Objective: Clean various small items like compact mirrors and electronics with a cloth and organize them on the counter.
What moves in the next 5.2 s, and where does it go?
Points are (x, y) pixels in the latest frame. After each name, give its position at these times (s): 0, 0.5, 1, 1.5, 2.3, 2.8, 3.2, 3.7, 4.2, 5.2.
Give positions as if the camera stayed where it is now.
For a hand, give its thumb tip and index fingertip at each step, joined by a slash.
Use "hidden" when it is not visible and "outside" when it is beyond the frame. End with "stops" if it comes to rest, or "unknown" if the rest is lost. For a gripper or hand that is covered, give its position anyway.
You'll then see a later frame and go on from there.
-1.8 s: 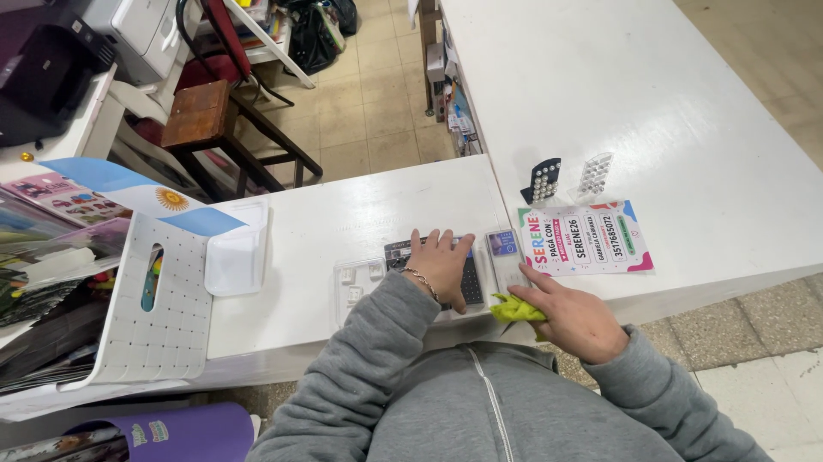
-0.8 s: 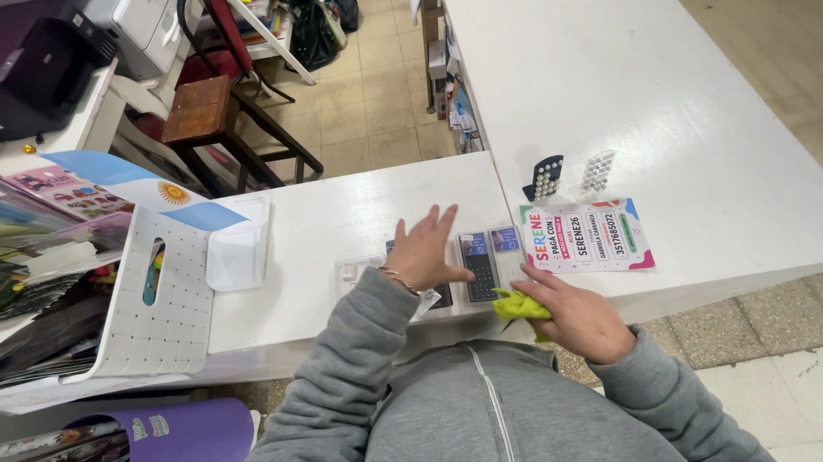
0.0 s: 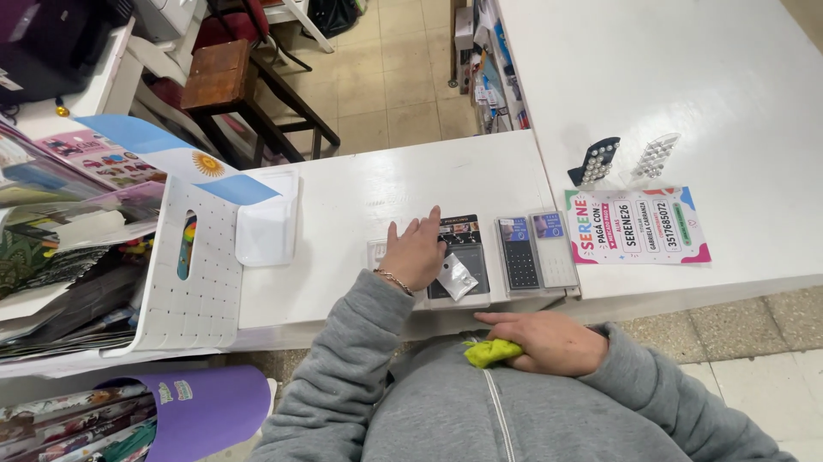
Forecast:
yellow-green cleaning cloth: (491, 352) (495, 350) (499, 350) (500, 352) (489, 350) (490, 346) (492, 344) (511, 332) (507, 334) (472, 339)
black piercing display tray: (458, 258) (472, 261) (472, 261) (473, 261) (475, 260) (482, 259) (483, 258) (486, 260) (484, 261) (468, 250)
clear tray with small white boxes: (377, 255) (377, 255) (377, 255) (377, 255) (377, 255) (377, 255) (377, 255) (377, 255) (377, 255) (393, 268)
left hand: (439, 246)/(434, 210) (460, 243)/(444, 206) (462, 314)/(465, 225) (475, 306)/(466, 218) (469, 244)/(445, 226) (475, 243)/(445, 225) (473, 243)/(453, 224) (474, 245)/(452, 223) (469, 242)/(447, 222) (412, 303)/(392, 257)
right hand: (518, 362)/(497, 347) (521, 362)/(485, 328) (524, 357)/(488, 326) (523, 358)/(490, 329) (521, 353)/(484, 313) (523, 349)/(489, 312) (523, 349)/(490, 310) (535, 342)/(509, 299) (534, 342)/(510, 301) (497, 341)/(468, 316)

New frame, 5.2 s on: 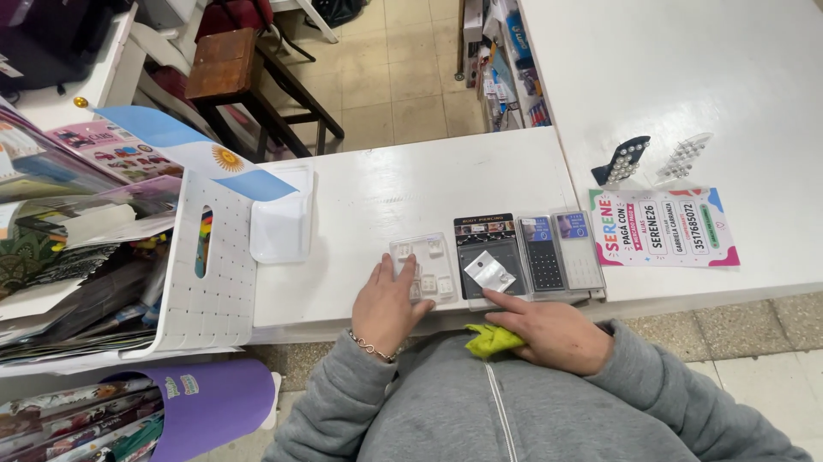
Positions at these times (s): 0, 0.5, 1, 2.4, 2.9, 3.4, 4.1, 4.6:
yellow-green cleaning cloth: (492, 340) (493, 339) (506, 338) (682, 138) (605, 132) (544, 157) (607, 142) (770, 202)
clear tray with small white boxes: (423, 269) (427, 268) (422, 257) (413, 256) stops
black pearl earring stand: (625, 160) (625, 160) (625, 160) (613, 154) (540, 143) (498, 180) (499, 176) (500, 173)
clear pearl earring stand: (684, 157) (684, 157) (684, 157) (677, 160) (591, 154) (544, 183) stops
left hand: (430, 303)/(409, 255) (431, 307)/(414, 257) (459, 318)/(454, 247) (609, 146)/(595, 133) (527, 140)/(525, 139) (485, 170)/(484, 167) (553, 168)/(537, 152) (663, 252)/(652, 228)
right hand: (518, 342)/(488, 316) (523, 339)/(488, 306) (529, 341)/(497, 304) (713, 153)/(689, 122) (614, 143)/(595, 123) (556, 166)/(537, 154) (617, 159)/(624, 125) (768, 209)/(791, 184)

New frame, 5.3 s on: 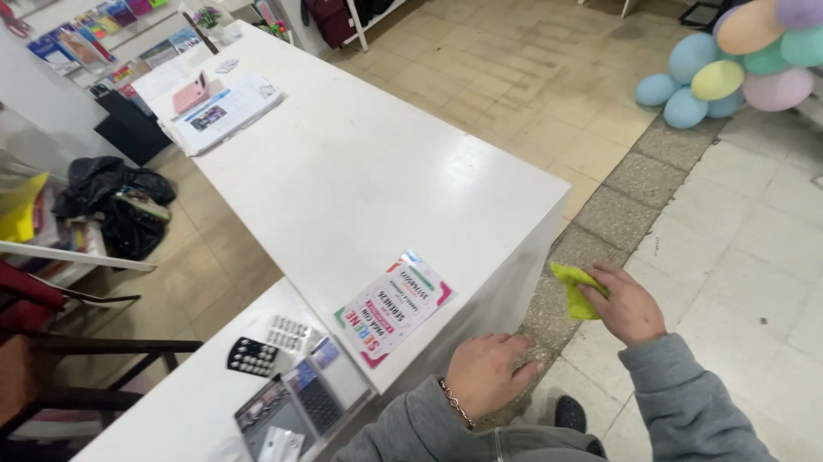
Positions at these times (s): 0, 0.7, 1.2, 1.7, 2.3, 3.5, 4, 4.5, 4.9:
yellow-green cleaning cloth: (576, 287) (452, 192) (546, 132) (633, 76) (498, 7) outside outside outside outside
left hand: (536, 364)/(525, 344) (515, 208)/(478, 200) (617, 127)/(598, 119) (624, 59)/(613, 68) (487, 8)/(487, 11) outside outside outside outside
right hand: (586, 290)/(590, 271) (454, 215)/(442, 192) (580, 156)/(577, 153) (623, 84)/(613, 85) (505, 7)/(500, 8) outside outside outside outside

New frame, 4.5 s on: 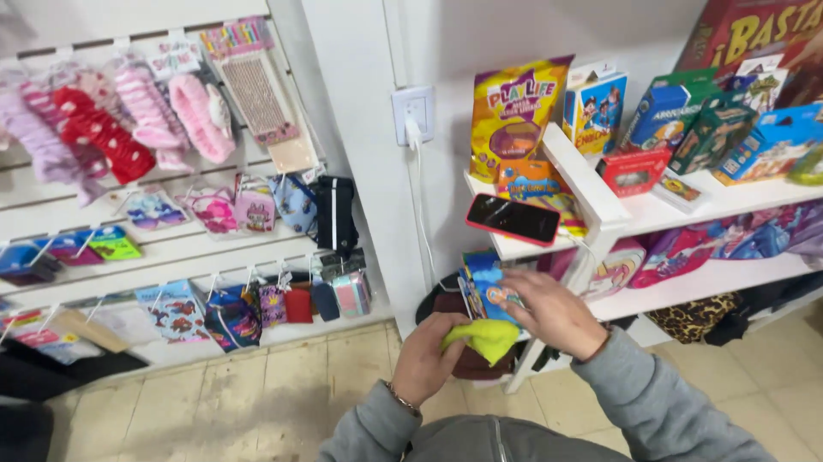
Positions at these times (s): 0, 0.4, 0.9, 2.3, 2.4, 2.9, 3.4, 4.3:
yellow-green cleaning cloth: (485, 338) (473, 257) (479, 249) (141, 382) (106, 382) outside outside outside
left hand: (460, 345)/(465, 322) (455, 258)/(457, 244) (462, 249)/(462, 235) (116, 395)/(98, 387) (83, 393)/(58, 389) outside outside outside
right hand: (505, 308)/(501, 283) (498, 246)/(499, 201) (495, 245)/(503, 195) (170, 383)/(162, 376) (133, 381)/(125, 374) outside outside outside

